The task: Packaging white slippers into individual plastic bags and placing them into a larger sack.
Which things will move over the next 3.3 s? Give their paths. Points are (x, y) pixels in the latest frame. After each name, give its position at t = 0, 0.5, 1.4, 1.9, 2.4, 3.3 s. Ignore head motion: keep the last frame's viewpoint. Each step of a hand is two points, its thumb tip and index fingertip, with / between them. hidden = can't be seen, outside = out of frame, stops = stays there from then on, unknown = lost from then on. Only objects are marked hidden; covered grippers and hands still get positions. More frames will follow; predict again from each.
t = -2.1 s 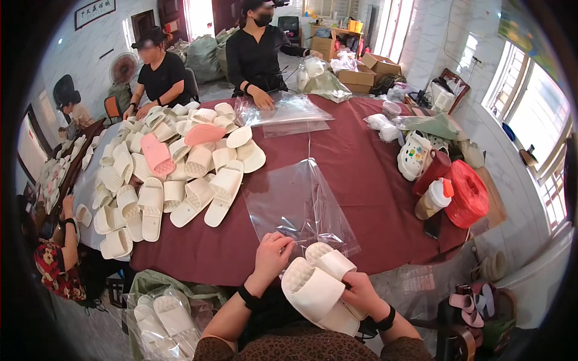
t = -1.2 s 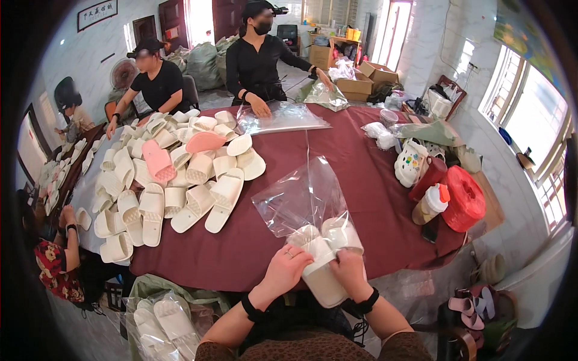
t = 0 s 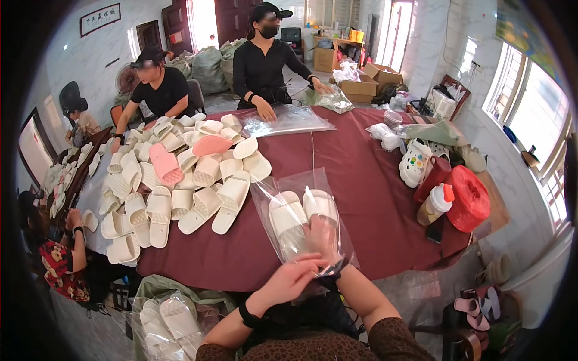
pair of white slippers: (303, 224) (300, 227) (314, 195) (306, 224) stops
clear plastic bag: (302, 221) (297, 234) (312, 181) (305, 232) (304, 238) (304, 226)
left hand: (314, 276)/(316, 276) (274, 261)/(258, 250) (237, 170)/(247, 167) (261, 264)/(266, 260) (271, 295)/(278, 277) (295, 262)/(296, 245)
right hand: (304, 229)/(312, 226) (345, 259)/(348, 256) (366, 181)/(370, 157) (354, 256)/(354, 253) (353, 271)/(353, 266) (337, 248)/(338, 239)

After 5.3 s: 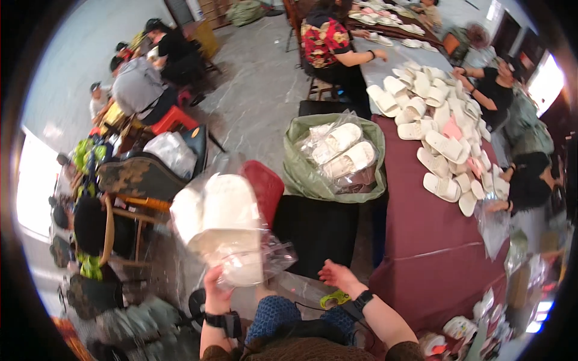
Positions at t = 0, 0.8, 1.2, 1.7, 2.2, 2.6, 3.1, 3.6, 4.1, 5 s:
pair of white slippers: (221, 226) (217, 193) (262, 180) (334, 144) (340, 144) (342, 141) (345, 130) (345, 130) (345, 130) (332, 149)
clear plastic bag: (230, 230) (223, 197) (264, 186) (332, 148) (338, 146) (340, 144) (340, 137) (340, 137) (340, 137) (328, 154)
red-backed chair with black seat: (294, 224) (297, 245) (329, 259) (318, 258) (320, 264) (331, 259) (360, 207) stops
green woven sack of bagged slippers: (334, 158) (334, 158) (334, 158) (334, 158) (334, 158) (334, 158) (334, 158) (343, 160) (344, 158) (336, 169)
left hand: (229, 273)/(223, 261) (202, 224)/(215, 219) (245, 196)/(256, 197) (314, 142)/(319, 147) (317, 143)/(316, 134) (319, 144)/(326, 123) (320, 132)/(331, 114) (298, 134)/(298, 130) (300, 140)/(301, 138) (290, 154)/(287, 152)
right hand: (329, 260)/(323, 269) (285, 286)/(281, 286) (324, 307)/(317, 304) (301, 335)/(303, 323) (286, 325)/(295, 331) (296, 336)/(302, 351) (360, 200)/(376, 215) (380, 154)/(389, 152) (388, 141)/(392, 146) (369, 192)/(378, 190)

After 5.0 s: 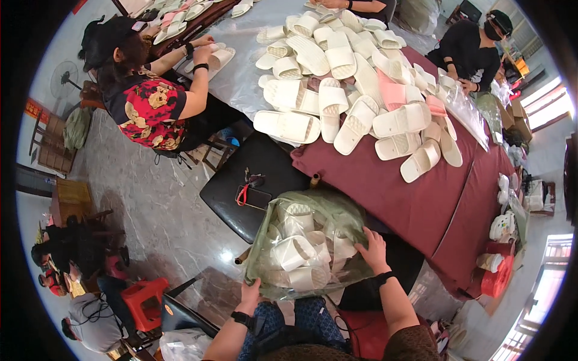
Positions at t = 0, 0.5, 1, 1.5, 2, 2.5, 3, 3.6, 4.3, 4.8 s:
pair of white slippers: (300, 263) (314, 289) outside outside hidden hidden hidden hidden hidden hidden
clear plastic bag: (300, 266) (312, 291) outside outside hidden hidden hidden hidden hidden hidden
green woven sack of bagged slippers: (307, 245) (313, 266) (276, 335) (252, 333) (206, 352) (158, 342) (108, 305) (68, 236) (51, 178) (52, 147)
left hand: (258, 278)/(251, 275) (248, 302)/(252, 297) (197, 354)/(203, 346) (200, 356)/(202, 350) outside outside (112, 351)/(114, 345) (67, 278)/(69, 275) (38, 201)/(42, 199) (41, 165)/(44, 164)
right hand: (360, 242)/(366, 230) (385, 241)/(378, 237) (383, 309)/(371, 302) (310, 326)/(304, 329) (227, 360)/outside (156, 325)/(158, 327) (102, 262)/(103, 266) (66, 200)/(66, 204) (56, 158)/(58, 161) (56, 131)/(57, 132)

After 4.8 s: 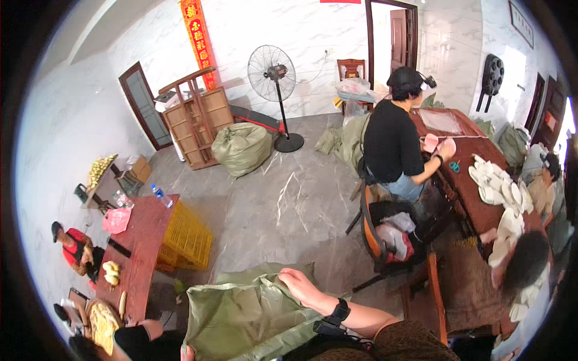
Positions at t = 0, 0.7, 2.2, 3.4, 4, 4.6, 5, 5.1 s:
green woven sack of bagged slippers: (248, 316) (268, 135) (341, 126) (342, 146) stops
empty olive woven sack: (331, 142) (331, 142) (331, 142) (331, 142) (318, 134) (288, 121) (298, 144) (297, 155)
left hand: (184, 333)/(191, 324) (223, 131)/(227, 134) (334, 123)/(335, 124) (331, 139)/(329, 142) (306, 125)/(306, 126) (275, 104)/(275, 108) (263, 125)/(269, 130) (265, 131)/(271, 136)
right hand: (280, 275)/(279, 281) (300, 136)/(296, 138) (341, 125)/(349, 129) (328, 145)/(338, 147) (326, 146)/(338, 146) (307, 116)/(306, 122) (299, 159)/(304, 161) (283, 174)/(290, 178)

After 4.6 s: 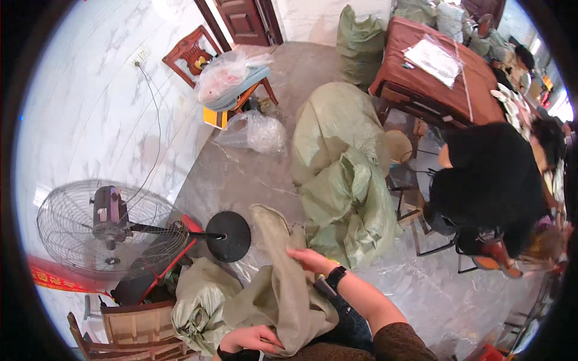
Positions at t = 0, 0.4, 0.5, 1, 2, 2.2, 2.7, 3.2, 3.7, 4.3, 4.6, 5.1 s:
empty olive woven sack: (282, 293) (368, 308) (405, 323) outside hidden hidden hidden hidden hidden hidden hidden hidden
left hand: (276, 348)/(282, 345) outside/(320, 355) outside/(344, 358) outside/(458, 354) unknown
right hand: (294, 249)/(294, 252) (435, 331)/(436, 323) (454, 353)/(457, 345) unknown

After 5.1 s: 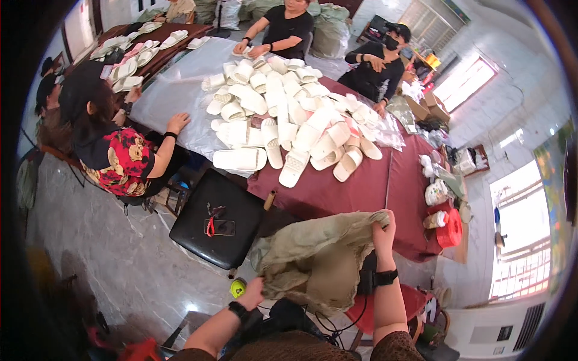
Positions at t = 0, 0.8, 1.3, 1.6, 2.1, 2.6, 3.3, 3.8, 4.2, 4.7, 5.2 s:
empty olive woven sack: (316, 257) (256, 243) (245, 243) (255, 241) (251, 243) (249, 242) (236, 252) (234, 267) hidden hidden hidden
left hand: (269, 290)/(269, 280) (230, 276)/(236, 270) (227, 286)/(213, 280) (215, 277)/(218, 280) (220, 283)/(217, 286) (227, 276)/(216, 268) (238, 268)/(232, 271) (230, 304)/(231, 305) (215, 303)/(219, 303) (193, 318)/(196, 318) (166, 345)/(168, 341)
right hand: (376, 219)/(376, 214) (274, 192)/(277, 186) (253, 196)/(256, 194) (257, 195)/(262, 191) (269, 186)/(276, 179) (219, 205)/(217, 199) (263, 209)/(265, 206) (252, 218)/(255, 220) (239, 245)/(243, 243) (223, 286)/(224, 281) (194, 299)/(194, 291)

